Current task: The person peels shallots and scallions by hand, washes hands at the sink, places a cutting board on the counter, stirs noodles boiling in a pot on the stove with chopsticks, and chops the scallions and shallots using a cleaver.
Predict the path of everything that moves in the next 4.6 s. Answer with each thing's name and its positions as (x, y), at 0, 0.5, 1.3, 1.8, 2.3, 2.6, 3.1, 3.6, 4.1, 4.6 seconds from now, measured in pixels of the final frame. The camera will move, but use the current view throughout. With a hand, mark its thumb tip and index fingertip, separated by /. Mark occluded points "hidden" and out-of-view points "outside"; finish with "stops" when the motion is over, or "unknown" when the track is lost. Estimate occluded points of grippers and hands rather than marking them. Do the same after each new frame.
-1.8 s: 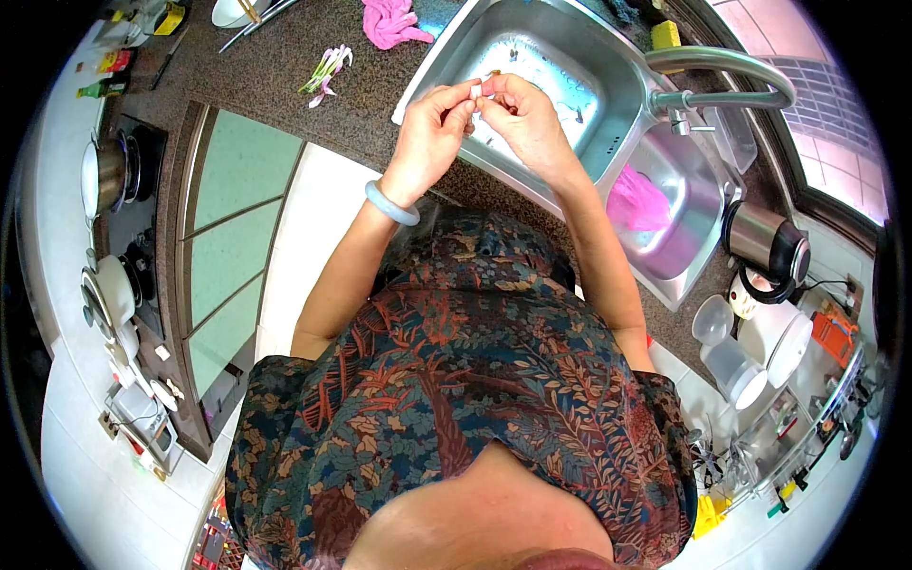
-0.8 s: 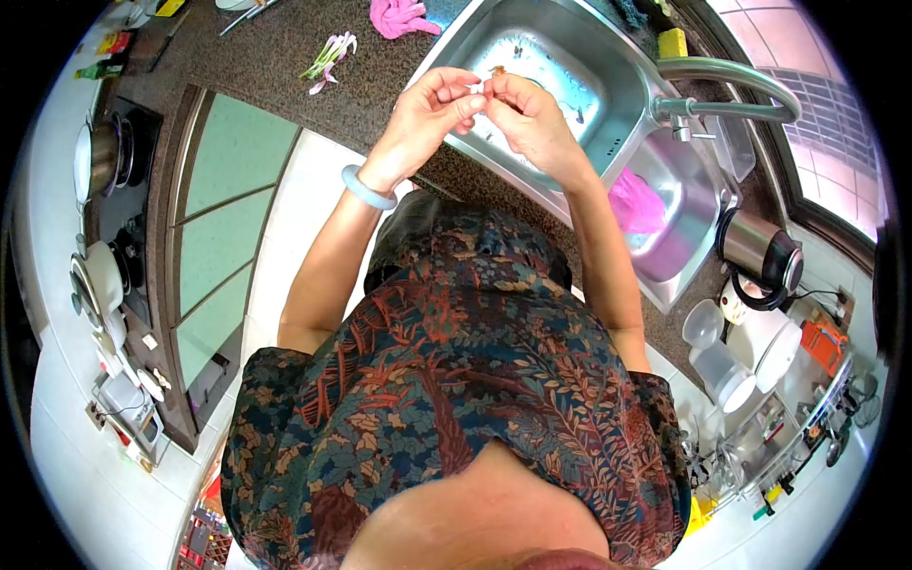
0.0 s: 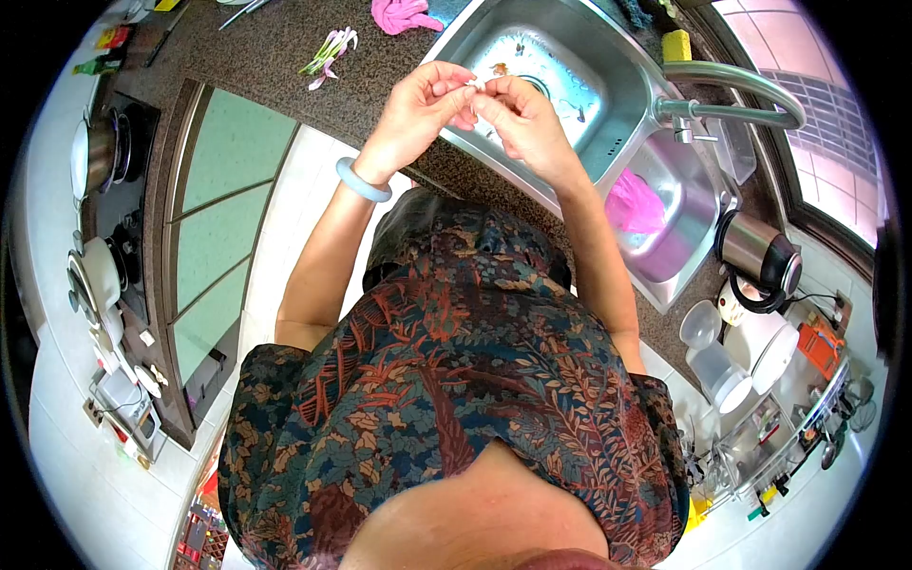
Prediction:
small shallot: (476, 85) (474, 97) (478, 89) (480, 84) (477, 87) (477, 89) (401, 64) (360, 51) stops
small shallot: hidden hidden hidden hidden hidden hidden hidden (529, 109) (497, 89) (481, 89)
left hand: (472, 91)/(478, 83) (468, 98)/(478, 93) (438, 62)/(432, 50) (472, 94)/(481, 85) (471, 91)/(476, 85) (475, 92)/(480, 92) (393, 61)/(403, 61) (464, 82)/(456, 67) (499, 94)/(495, 89) (481, 93)/(483, 77)
right hand: (481, 102)/(474, 104) (478, 107)/(487, 101) (482, 101)/(483, 107) (499, 88)/(490, 95) (483, 94)/(477, 95) (475, 99)/(472, 99) (527, 92)/(519, 101) (559, 68)/(518, 58) (509, 89)/(498, 83) (493, 99)/(494, 94)

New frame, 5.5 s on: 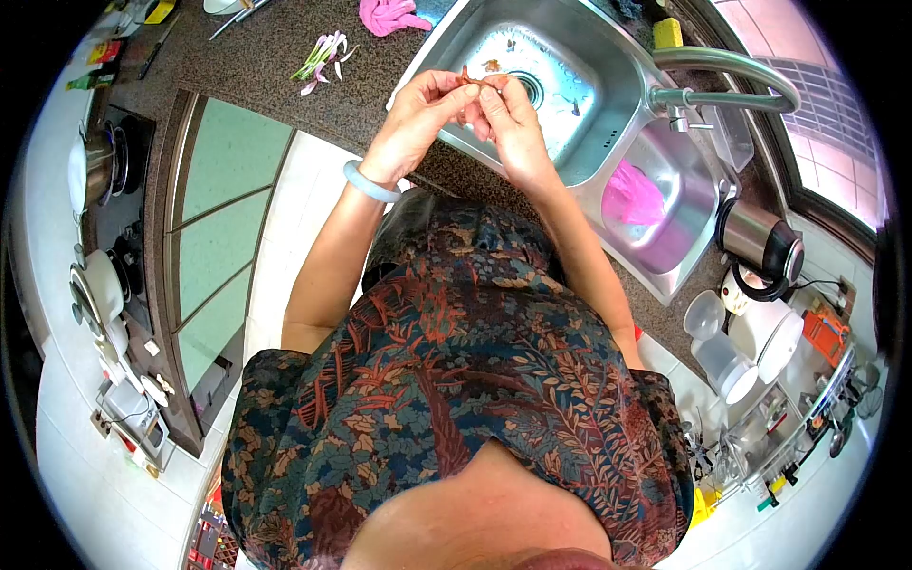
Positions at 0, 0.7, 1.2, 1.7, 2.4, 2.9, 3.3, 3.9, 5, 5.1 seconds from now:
small shallot: (472, 83) (471, 83) (471, 83) (463, 87) (467, 94) (465, 89) (453, 85) (468, 86) (460, 84) (449, 81)
left hand: (472, 93)/(474, 86) (459, 88)/(467, 76) (468, 95)/(475, 85) (446, 77)/(449, 72) (463, 90)/(460, 84) (450, 85)/(453, 82) (440, 79)/(449, 78) (466, 95)/(471, 76) (450, 84)/(462, 78) (445, 82)/(460, 77)
right hand: (483, 89)/(472, 98) (487, 88)/(474, 95) (477, 93)/(481, 94) (497, 102)/(479, 94) (472, 98)/(467, 107) (479, 95)/(463, 106) (484, 88)/(487, 90) (476, 90)/(478, 89) (475, 102)/(475, 95) (477, 103)/(476, 95)

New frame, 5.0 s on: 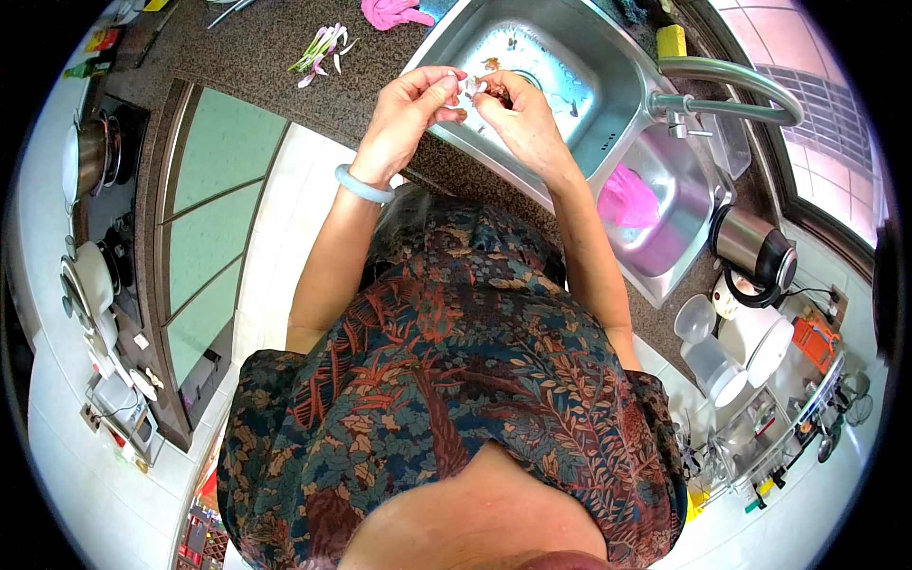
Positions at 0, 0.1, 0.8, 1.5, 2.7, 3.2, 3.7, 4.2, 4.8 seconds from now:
small shallot: (465, 83) (453, 79) (458, 86) (437, 82) (432, 90) (322, 58) (326, 72) stops
left hand: (453, 82)/(466, 76) (448, 79)/(463, 75) (451, 83)/(451, 74) (433, 85)/(434, 76) (428, 91)/(431, 89) (342, 71)/(345, 57) (465, 70)/(468, 65) (458, 76)/(459, 67) (455, 82)/(457, 79)
right hand: (477, 101)/(477, 94) (479, 102)/(478, 94) (458, 97)/(456, 99) (451, 89)/(457, 97) (446, 90)/(462, 104) (478, 82)/(466, 80) (471, 83)/(465, 99) (470, 80)/(464, 88) (471, 89)/(467, 91)

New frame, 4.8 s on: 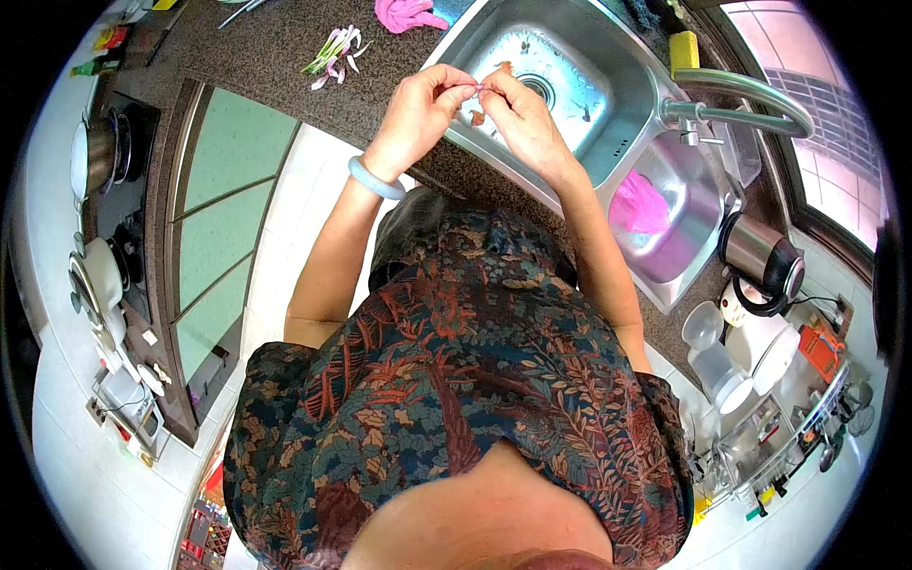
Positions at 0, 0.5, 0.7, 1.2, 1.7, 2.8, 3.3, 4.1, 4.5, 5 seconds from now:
slender shallot: (479, 88) (395, 67) (383, 67) (355, 66) stops
small shallot: hidden (507, 95) (516, 89) (497, 80) (486, 90) (485, 95) (483, 96) (481, 94) (487, 93) (480, 86)
left hand: (470, 88)/(472, 85) (393, 70)/(390, 61) (389, 68)/(380, 52) (500, 92)/(497, 88) (490, 100)/(482, 90) (473, 103)/(479, 91) (472, 101)/(475, 93) (480, 104)/(470, 94) (481, 99)/(482, 93) (460, 82)/(471, 78)
right hand: (486, 96)/(482, 97) (529, 72)/(499, 78) (539, 68)/(497, 71) (525, 72)/(496, 69) (493, 97)/(492, 85) (491, 100)/(485, 96) (488, 103)/(483, 97) (493, 92)/(494, 94) (494, 93)/(487, 94) (502, 89)/(487, 85)

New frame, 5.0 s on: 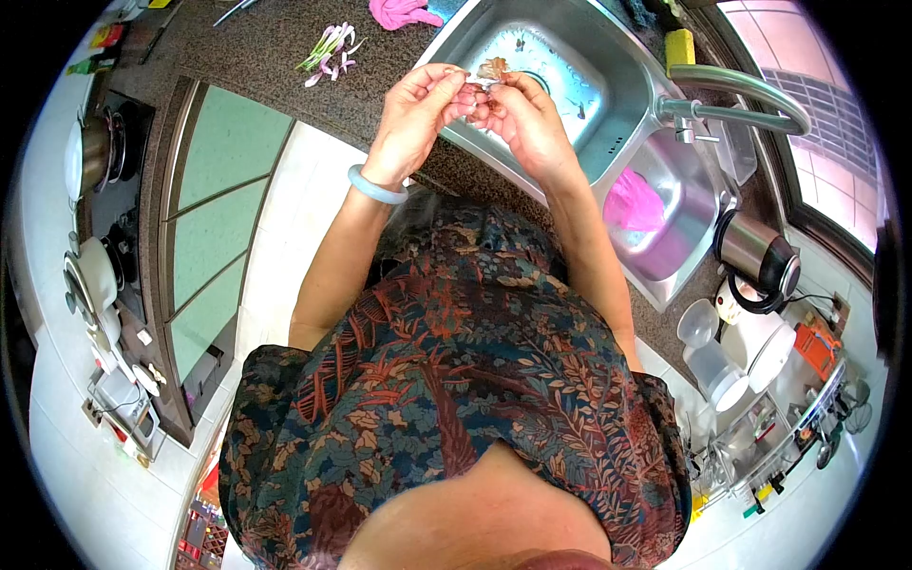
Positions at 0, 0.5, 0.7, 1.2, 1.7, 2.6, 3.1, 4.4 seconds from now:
small shallot: (475, 83) (467, 89) (468, 90) (468, 85) (470, 79) (522, 102) (530, 102) hidden
left hand: (454, 78)/(466, 74) (462, 88)/(470, 81) (463, 88)/(471, 81) (445, 77)/(460, 74) (456, 77)/(468, 70) (520, 105)/(528, 101) (528, 103)/(532, 101) (605, 59)/(607, 64)
right hand: (496, 85)/(482, 81) (471, 101)/(468, 98) (473, 101)/(471, 102) (493, 89)/(482, 89) (498, 99)/(506, 80) (533, 120)/(533, 115) (563, 124)/(573, 113) (700, 121)/(691, 127)

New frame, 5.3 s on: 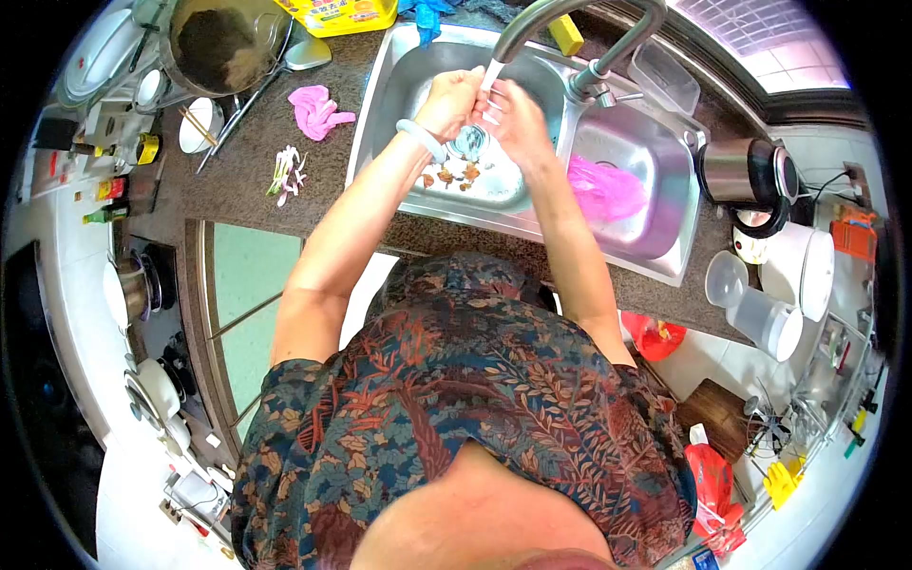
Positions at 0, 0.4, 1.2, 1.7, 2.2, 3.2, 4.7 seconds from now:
small shallot: (482, 101) (477, 106) (467, 115) (466, 129) (494, 127) (389, 147) (246, 208)
left hand: (488, 71)/(499, 86) (464, 101)/(460, 97) (448, 113)/(461, 101) (433, 120)/(425, 104) (309, 146)/(287, 141) (302, 136)/(297, 140) (181, 328)/(184, 338)
right hand: (503, 82)/(485, 82) (470, 77)/(452, 80) (484, 98)/(460, 101) (459, 110)/(453, 108) (487, 116)/(484, 109) (383, 130)/(377, 128) (239, 192)/(237, 188)

